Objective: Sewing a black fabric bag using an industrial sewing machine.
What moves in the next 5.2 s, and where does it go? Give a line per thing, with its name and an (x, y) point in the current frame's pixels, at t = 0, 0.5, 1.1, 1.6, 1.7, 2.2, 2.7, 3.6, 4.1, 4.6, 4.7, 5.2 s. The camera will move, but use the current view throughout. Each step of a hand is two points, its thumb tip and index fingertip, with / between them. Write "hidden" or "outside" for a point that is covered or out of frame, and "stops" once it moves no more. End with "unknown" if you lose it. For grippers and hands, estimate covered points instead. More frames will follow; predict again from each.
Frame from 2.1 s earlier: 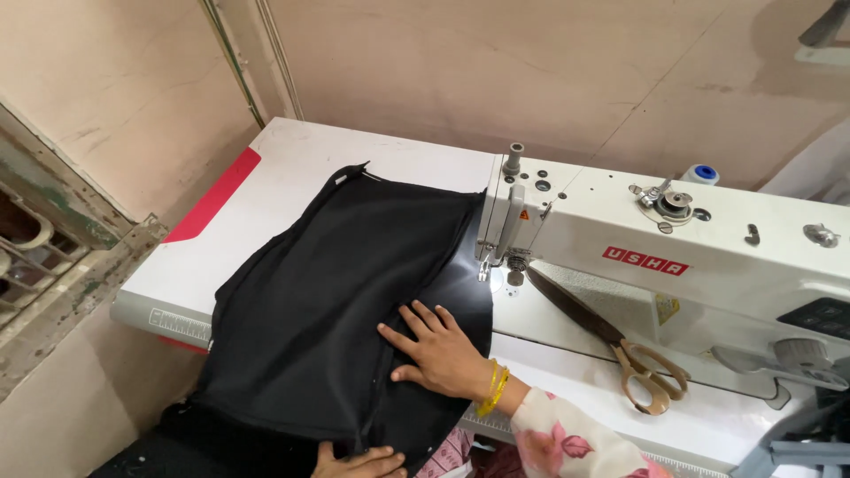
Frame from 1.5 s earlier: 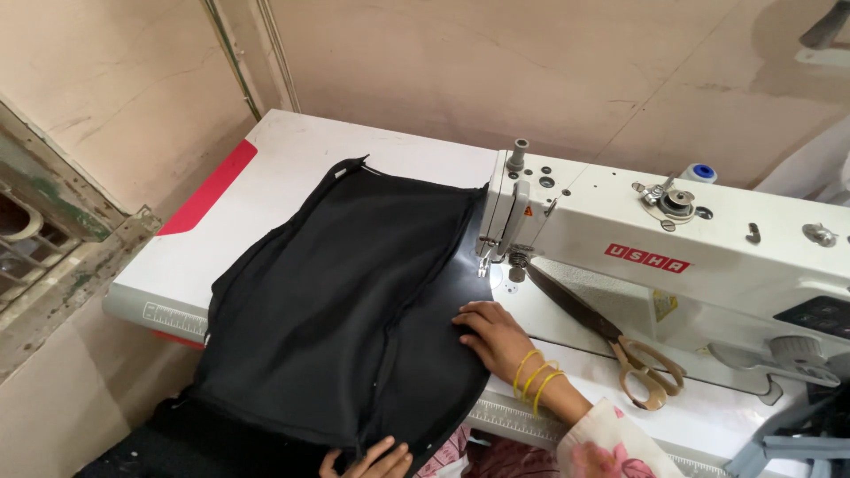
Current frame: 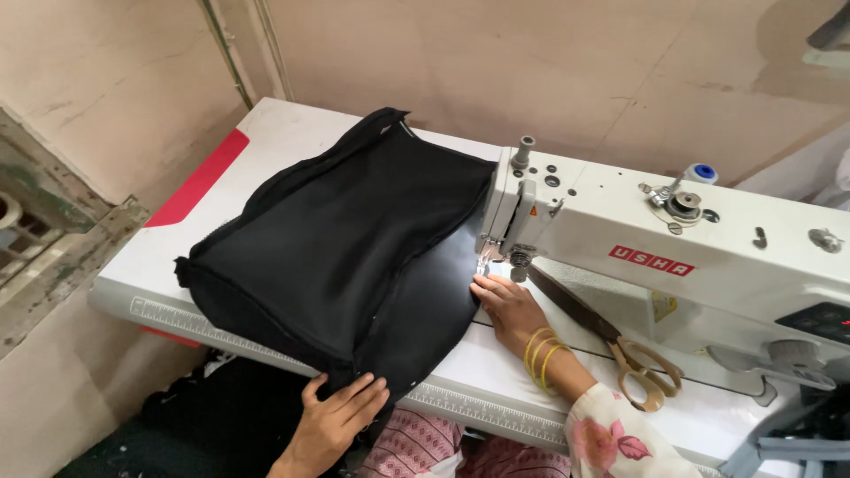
black seamed fabric bag panel: (345, 259) (354, 264) (354, 248) (354, 249) (350, 253) (344, 255) (354, 251) (352, 256) (348, 256) (362, 243) stops
left hand: (366, 414)/(382, 390) (370, 409)/(389, 393) (362, 396)/(372, 361) (364, 390)/(379, 365) (365, 390)/(380, 366) (356, 386)/(371, 369) (356, 378)/(372, 365) (358, 415)/(377, 388) (407, 404)/(419, 370) (401, 379)/(423, 356) (400, 375)/(422, 351) (400, 381)/(415, 360)
right hand: (487, 307)/(472, 287) (479, 321)/(477, 314) (391, 383)/(384, 372) (409, 380)/(396, 371) (412, 382)/(396, 373) (444, 371)/(437, 360) (484, 307)/(483, 296) (496, 330)/(469, 313) (505, 308)/(480, 291) (484, 330)/(479, 315) (477, 329)/(474, 313) (485, 329)/(478, 326)

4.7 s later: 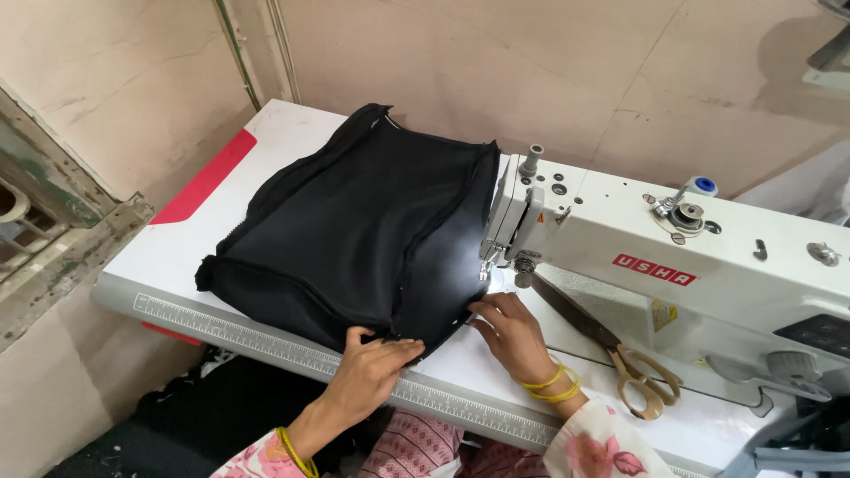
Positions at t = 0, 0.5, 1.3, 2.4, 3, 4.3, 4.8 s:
black seamed fabric bag panel: (365, 239) (367, 235) (361, 231) (352, 229) (350, 229) (337, 234) (331, 237)
left hand: (397, 369)/(420, 346) (397, 375)/(413, 355) (413, 363)/(440, 340) (452, 335)/(450, 334) (444, 331)/(445, 332) (459, 309)/(466, 298) (464, 303)/(461, 291)
right hand: (474, 325)/(472, 310) (481, 326)/(474, 322) (496, 323)/(473, 303) (480, 333)/(470, 318) (480, 335)/(469, 325) (501, 311)/(484, 295) (491, 297)/(486, 282)

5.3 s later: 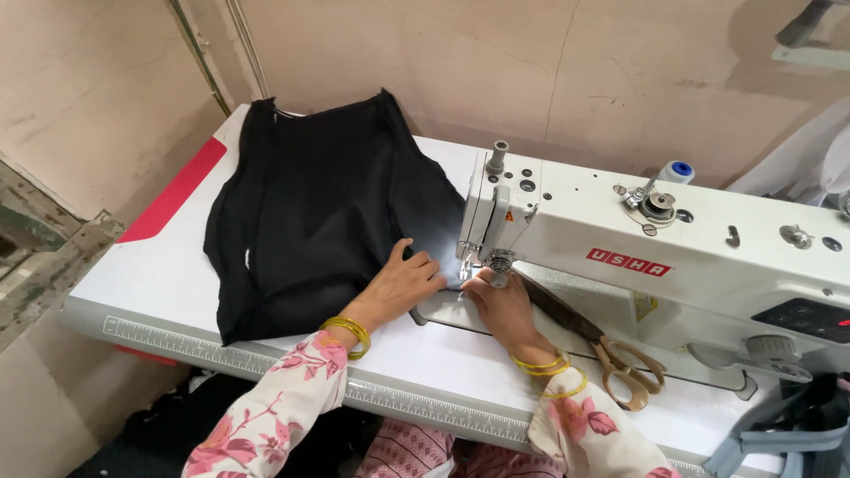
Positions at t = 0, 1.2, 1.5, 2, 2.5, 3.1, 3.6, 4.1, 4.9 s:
black seamed fabric bag panel: (325, 212) (291, 251) (287, 245) (246, 242) (248, 241) (244, 240) (232, 280) (260, 321) outside
large scissors with brass handles: (598, 343) (598, 343) (603, 350) (589, 369) (441, 382) (447, 353) (626, 363) (668, 401) (668, 401)
left hand: (425, 286)/(435, 281) (439, 278)/(442, 273) (429, 262)/(435, 256) (391, 247)/(391, 239) (385, 253)/(386, 243) (384, 273)/(376, 270) (318, 308)/(300, 283) (318, 356)/(318, 347) outside
right hand: (468, 295)/(465, 290) (520, 330)/(517, 309) (620, 389)/(622, 353) (605, 412)/(602, 397) (495, 373)/(436, 392) (479, 360)/(475, 386) (624, 389)/(643, 377) (513, 403)/(533, 353) outside

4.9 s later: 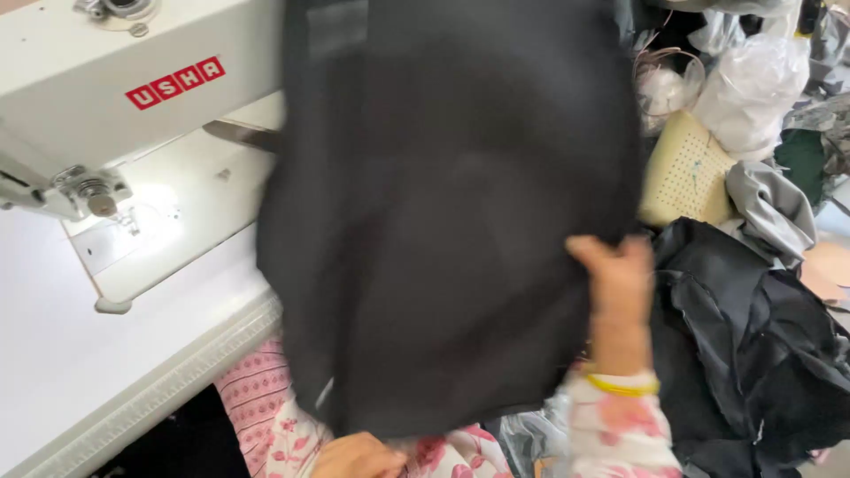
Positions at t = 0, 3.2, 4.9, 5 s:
left hand: (393, 460)/(389, 453) outside (75, 303)/outside (99, 297)/(29, 275)

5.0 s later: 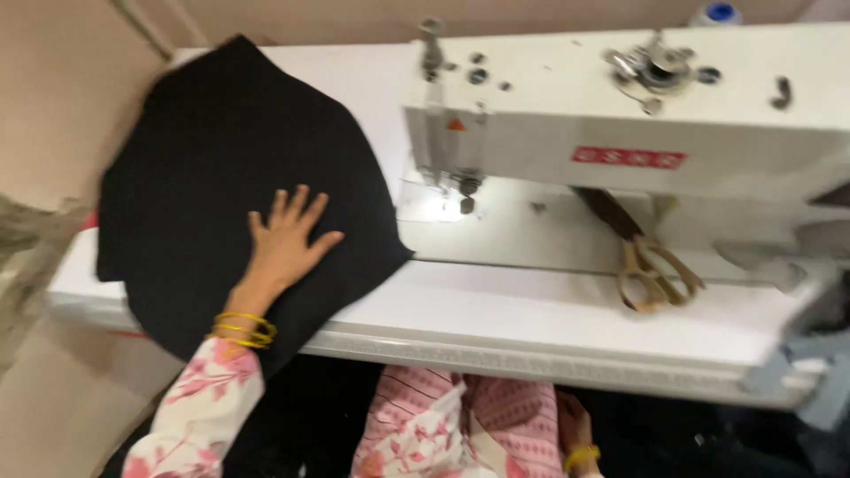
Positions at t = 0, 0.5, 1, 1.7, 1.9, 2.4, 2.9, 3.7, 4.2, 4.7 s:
rounded black mesh fabric piece: (246, 199) (235, 273) (213, 261) (210, 212) (197, 220) stops
black seamed fabric bag panel: hidden hidden hidden hidden (516, 449) (403, 464) (383, 475) outside (420, 425) (293, 460)
left hand: (334, 235)/(316, 194) (373, 327)/(362, 282) (370, 321)/(365, 280) (397, 327)/(394, 285) (408, 384)/(420, 337) (362, 418)/(362, 383) (334, 398)/(324, 375) (348, 475)/(341, 465) (282, 466)/(286, 421) outside
right hand: (558, 395)/(554, 388) (573, 448)/(577, 439) (625, 443)/(631, 446) outside outside outside (426, 410)/(423, 381) outside/(299, 436) (482, 379)/(487, 362) (554, 415)/(567, 397)

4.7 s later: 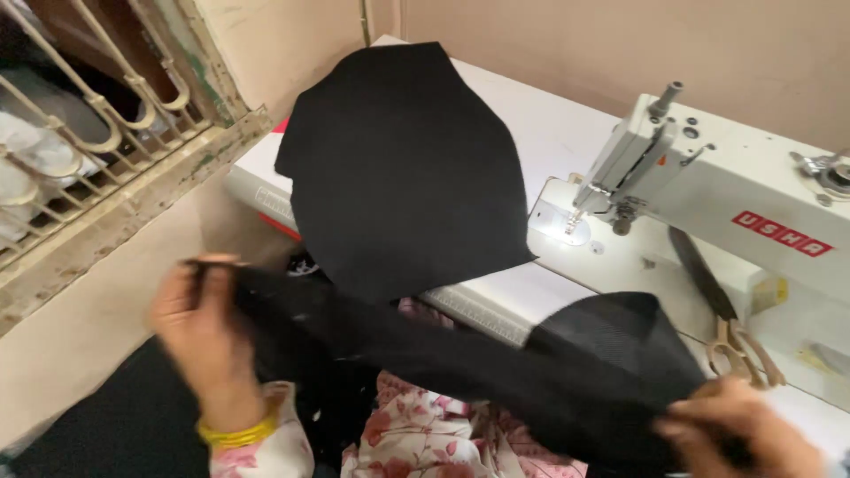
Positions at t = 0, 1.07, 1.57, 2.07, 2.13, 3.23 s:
rounded black mesh fabric piece: (405, 173) (405, 173) (405, 173) (452, 149) (452, 148) (469, 147)
black seamed fabric bag panel: (465, 365) (393, 310) (421, 312) (376, 301) (382, 300) (388, 300)
left hand: (230, 274)/(223, 274) (477, 214)/(472, 204) (485, 222)/(482, 213) (496, 212)/(491, 206) (497, 213)/(492, 206) (505, 219)/(504, 214)
right hand: (661, 427)/(678, 415) (454, 434)/(454, 411) unknown

